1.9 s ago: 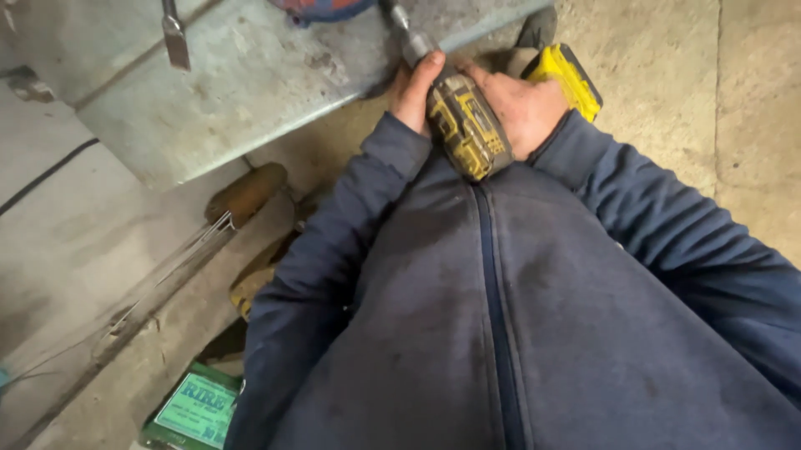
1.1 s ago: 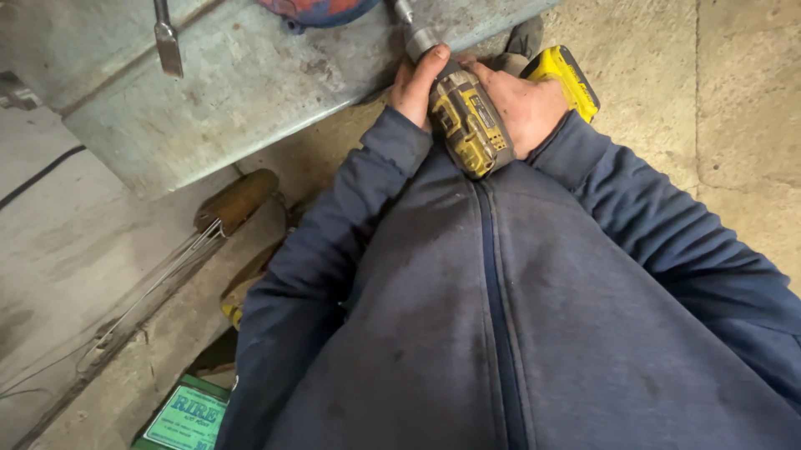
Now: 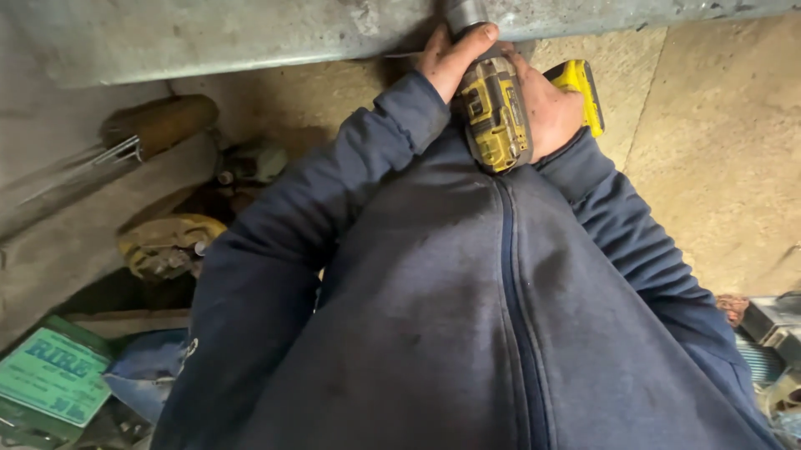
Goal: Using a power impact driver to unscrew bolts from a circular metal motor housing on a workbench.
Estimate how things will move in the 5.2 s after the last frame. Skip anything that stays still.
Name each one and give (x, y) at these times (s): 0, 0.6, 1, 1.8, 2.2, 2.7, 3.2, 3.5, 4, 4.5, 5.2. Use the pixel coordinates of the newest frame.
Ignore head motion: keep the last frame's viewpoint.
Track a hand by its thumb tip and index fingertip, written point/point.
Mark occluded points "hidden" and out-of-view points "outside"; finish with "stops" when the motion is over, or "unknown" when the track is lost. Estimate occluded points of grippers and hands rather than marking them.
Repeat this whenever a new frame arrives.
yellow and black cordless impact driver: (493, 108) (494, 105) (494, 102) (492, 99) (489, 100) (478, 101) (486, 104) (493, 102) (486, 106) (488, 103) (491, 101)
left hand: (487, 31)/(489, 22) (489, 28)/(491, 22) (484, 25)/(488, 17) (488, 20)/(494, 11) (485, 21)/(492, 15) (472, 24)/(470, 18) (487, 28)/(482, 21) (497, 25)/(491, 17) (491, 28)/(486, 22) (494, 26)/(493, 13) (498, 21)/(496, 19)
right hand: (490, 105)/(502, 54) (473, 116)/(494, 44) (473, 116)/(490, 48) (472, 111)/(495, 37) (488, 104)/(512, 32) (497, 97)/(507, 28) (503, 111)/(519, 42) (508, 107)/(535, 35) (511, 108)/(532, 42) (514, 107)/(537, 43) (519, 105)/(543, 40)

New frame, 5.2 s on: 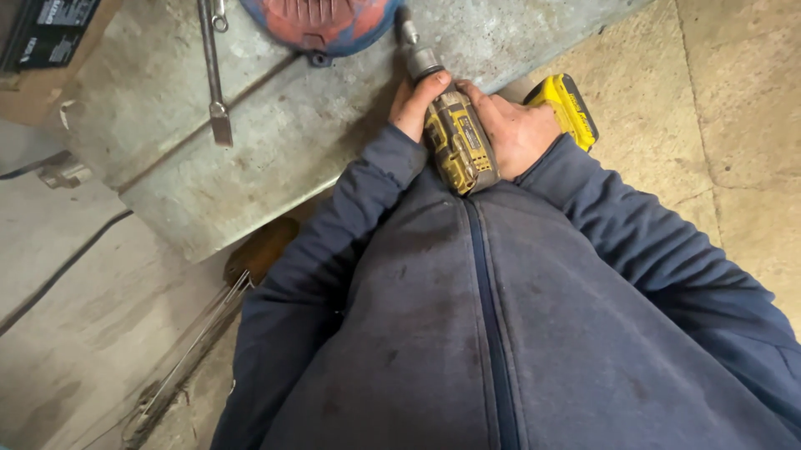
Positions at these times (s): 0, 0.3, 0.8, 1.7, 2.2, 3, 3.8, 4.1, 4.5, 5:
right hand: (478, 133)/(466, 78) (478, 133)/(464, 82) (477, 130)/(465, 76) (472, 132)/(463, 75) (471, 135)/(456, 78) (472, 135)/(455, 81) (467, 138)/(452, 82) (470, 137)/(456, 80) (466, 135)/(452, 77) (461, 139)/(448, 80)

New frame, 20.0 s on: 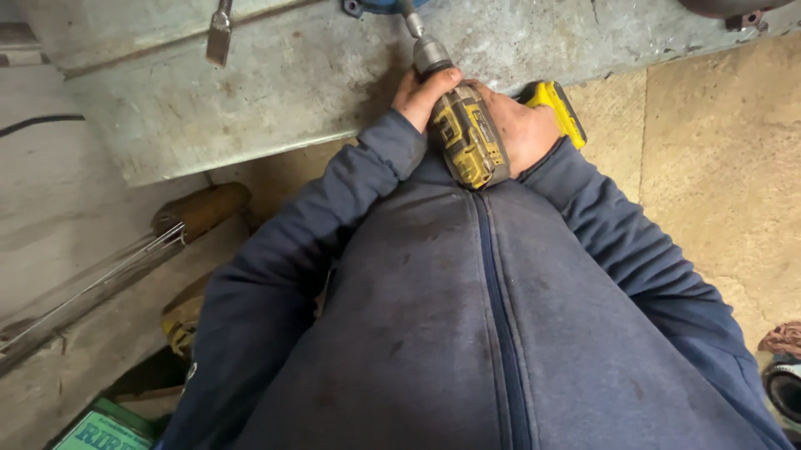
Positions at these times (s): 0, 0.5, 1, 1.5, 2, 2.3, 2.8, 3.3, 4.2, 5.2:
yellow and black cordless impact driver: (467, 132) (467, 130) (463, 130) (463, 131) (454, 124) (455, 113) (475, 85) (471, 102) (442, 116) (443, 109)
left hand: (451, 73)/(451, 69) (450, 72)/(451, 69) (446, 71)/(447, 68) (449, 72)/(449, 66) (439, 65)/(445, 58) (439, 52)/(447, 48) (446, 22)/(457, 17) (446, 36)/(456, 38) (432, 50)/(441, 48) (428, 40)/(440, 36)
right hand: (470, 149)/(473, 86) (468, 151)/(474, 84) (464, 150)/(468, 84) (461, 149)/(468, 80) (453, 132)/(452, 68) (454, 116)/(453, 51) (481, 80)/(460, 9) (474, 111)/(460, 35) (436, 132)/(425, 46) (436, 125)/(427, 39)

